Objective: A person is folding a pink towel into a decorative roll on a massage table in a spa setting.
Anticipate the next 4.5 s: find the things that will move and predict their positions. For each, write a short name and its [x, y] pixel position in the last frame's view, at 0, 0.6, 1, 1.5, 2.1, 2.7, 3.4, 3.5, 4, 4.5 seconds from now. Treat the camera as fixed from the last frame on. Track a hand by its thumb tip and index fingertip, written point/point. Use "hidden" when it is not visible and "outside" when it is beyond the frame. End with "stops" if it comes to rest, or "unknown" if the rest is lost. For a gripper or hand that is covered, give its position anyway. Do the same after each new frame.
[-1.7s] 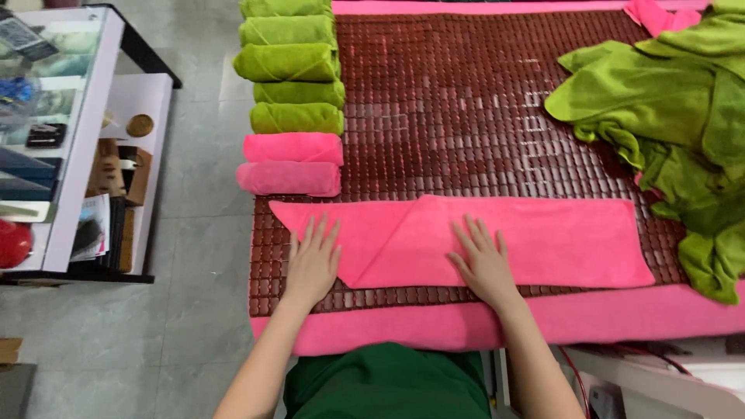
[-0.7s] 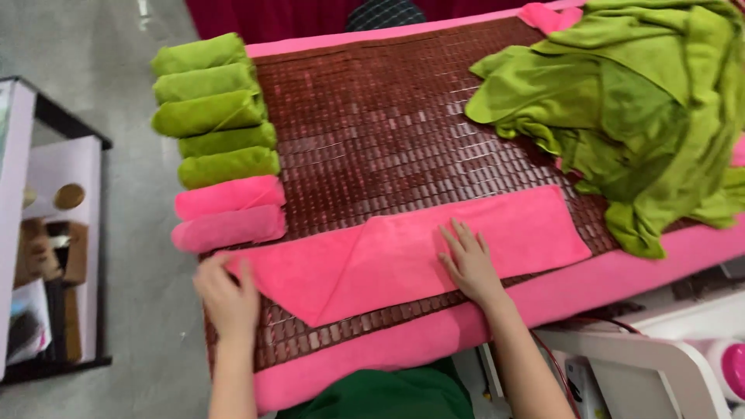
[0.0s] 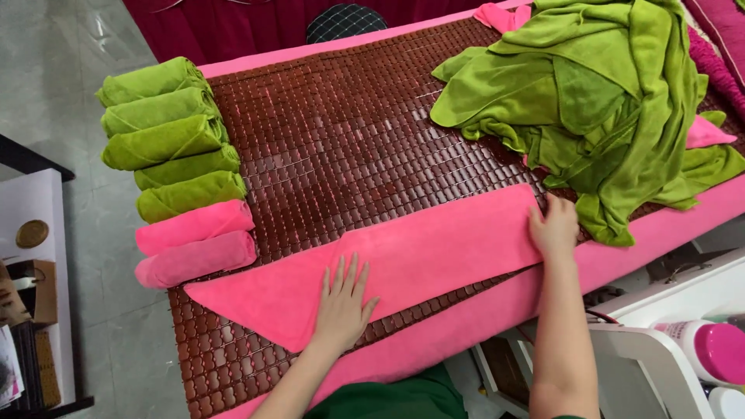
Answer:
pink towel: [382, 263] [382, 263] [384, 264] [395, 266] [418, 253] [414, 256] stops
left hand: [379, 295]/[367, 261] [320, 342]/[332, 326] [306, 336]/[323, 324] [299, 330]/[316, 318] [313, 272]/[314, 261] [273, 312]/[261, 278] [382, 278]/[366, 243] [381, 278]/[366, 243] [381, 308]/[375, 278] [347, 330]/[349, 326]
right hand: [532, 206]/[549, 193] [557, 258]/[547, 240] [560, 256]/[553, 247] [583, 251]/[582, 238] [548, 195]/[561, 184] [574, 215]/[581, 203] [506, 178]/[532, 172] [521, 176]/[542, 170] [527, 207]/[532, 193] [504, 263]/[501, 265]

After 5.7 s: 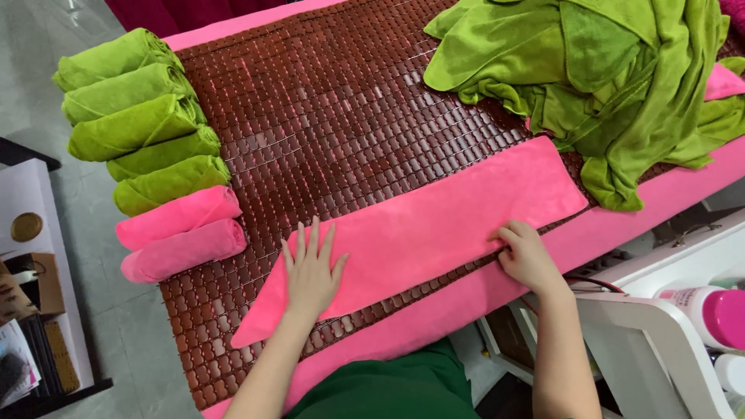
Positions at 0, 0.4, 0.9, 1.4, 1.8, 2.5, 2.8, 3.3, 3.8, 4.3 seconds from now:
pink towel: [410, 240] [416, 237] [413, 236] [405, 234] [405, 234] [408, 234] [408, 232] [406, 231] [407, 229] [406, 225]
left hand: [346, 253]/[333, 226] [284, 289]/[260, 269] [243, 329]/[238, 325] [370, 251]/[350, 221] [368, 249]/[349, 219] [367, 247]/[348, 217] stops
right hand: [504, 253]/[492, 243] [490, 262]/[482, 252] [438, 267]/[443, 275] [395, 237]/[403, 207] [502, 163]/[512, 142] [542, 174]/[561, 163] [546, 138]/[560, 128] [543, 134]/[547, 132] [547, 144]/[532, 132] [497, 153]/[503, 137]

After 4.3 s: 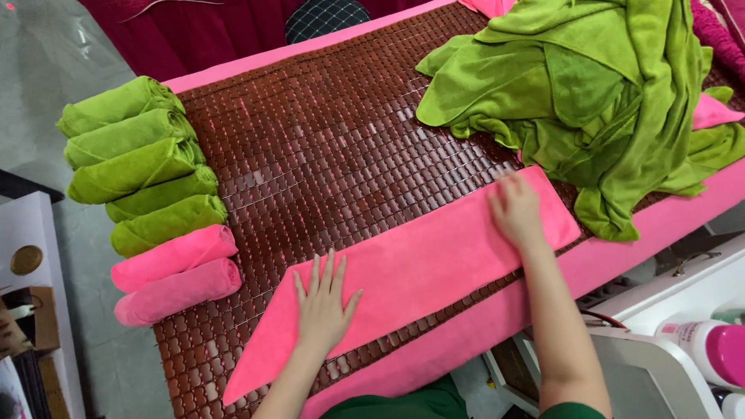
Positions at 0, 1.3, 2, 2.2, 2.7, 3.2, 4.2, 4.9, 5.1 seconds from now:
pink towel: [402, 265] [393, 279] [369, 298] [365, 296] [387, 277] [408, 211] [376, 207] [372, 220] [373, 222]
left hand: [363, 289]/[343, 255] [348, 300]/[331, 267] [346, 301]/[331, 269] [345, 301]/[327, 269] [376, 283]/[331, 264] [417, 159]/[386, 140] [366, 137]/[355, 107] [353, 262]/[352, 258] [349, 266]/[343, 250]
right hand: [490, 191]/[496, 174] [543, 231]/[534, 201] [448, 273]/[432, 242] [443, 267]/[433, 258] [498, 224]/[491, 215] [499, 281]/[499, 259] [427, 335]/[421, 309] [439, 272]/[442, 262] [428, 274]/[429, 256]

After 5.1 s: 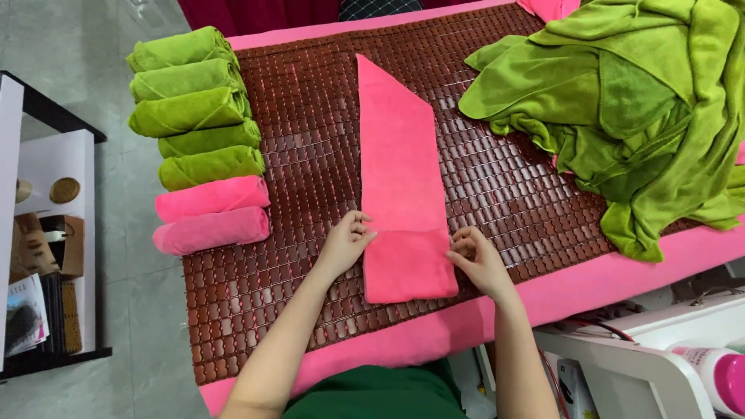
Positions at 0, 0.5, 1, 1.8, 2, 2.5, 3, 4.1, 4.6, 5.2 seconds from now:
pink towel: [404, 196] [402, 180] [401, 176] [401, 181] stops
left hand: [375, 234]/[370, 219] [371, 188]/[369, 182] [382, 270]/[363, 244] [372, 269]/[363, 245] [370, 272]/[363, 246] [407, 257]/[409, 227] [416, 264]/[405, 228] [414, 262]/[403, 226] [414, 263]/[403, 227] [390, 225]/[393, 201]
right hand: [448, 255]/[452, 239] [447, 213]/[439, 200] [445, 274]/[447, 242] [451, 277]/[445, 269] [451, 279]/[452, 269] [419, 265]/[410, 239] [420, 224]/[426, 199] [361, 89]/[362, 67] [437, 150]/[446, 126] [415, 249]/[417, 221]

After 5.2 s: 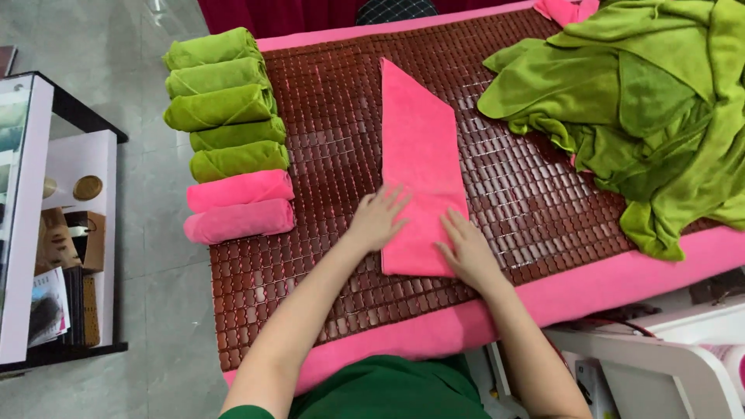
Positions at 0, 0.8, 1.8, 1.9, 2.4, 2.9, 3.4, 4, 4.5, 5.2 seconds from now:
pink towel: [421, 177] [421, 179] [421, 171] [421, 170] [421, 168] [421, 164] [421, 162] [420, 158] [417, 153] [423, 157]
left hand: [409, 219]/[413, 197] [403, 283]/[404, 269] [417, 266]/[408, 254] [417, 285]/[410, 252] [405, 248]/[404, 250] [405, 233]/[400, 228] [408, 245]/[411, 235] [405, 221]/[407, 219] [419, 210]/[418, 214] [409, 211]/[410, 209]
right hand: [434, 243]/[437, 216] [454, 275]/[446, 268] [454, 268]/[449, 261] [452, 267]/[448, 258] [459, 250]/[451, 246] [453, 239]/[454, 232] [456, 248]/[448, 237] [459, 229]/[454, 229] [454, 212]/[450, 215] [456, 225]/[451, 212]

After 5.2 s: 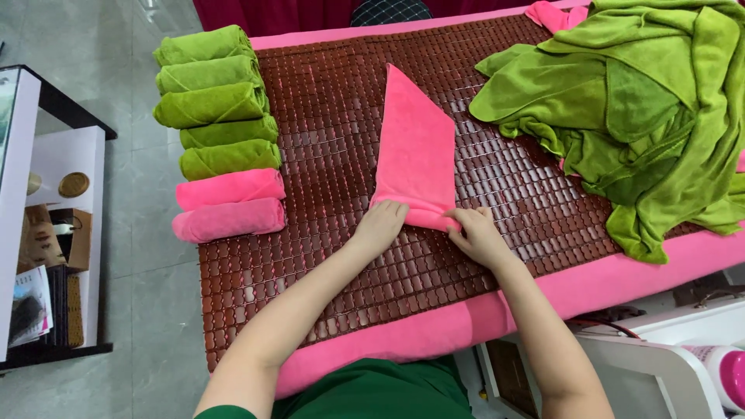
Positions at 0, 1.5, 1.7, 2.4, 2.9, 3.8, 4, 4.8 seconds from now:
pink towel: [416, 161] [411, 161] [413, 161] [416, 166] [415, 162] [413, 173] [414, 171] [409, 187]
left hand: [401, 214]/[402, 212] [408, 234]/[406, 204] [411, 231]/[404, 199] [411, 236]/[408, 202] [408, 230]/[409, 201] [407, 204]/[404, 201] [407, 199]/[403, 202] [424, 250]/[411, 214]
right hand: [447, 229]/[443, 216] [441, 221]/[439, 208] [441, 216]/[439, 207] [439, 217]/[437, 212] [443, 221]/[439, 199] [446, 209]/[437, 206] [429, 226]/[428, 209] [435, 235]/[430, 216]

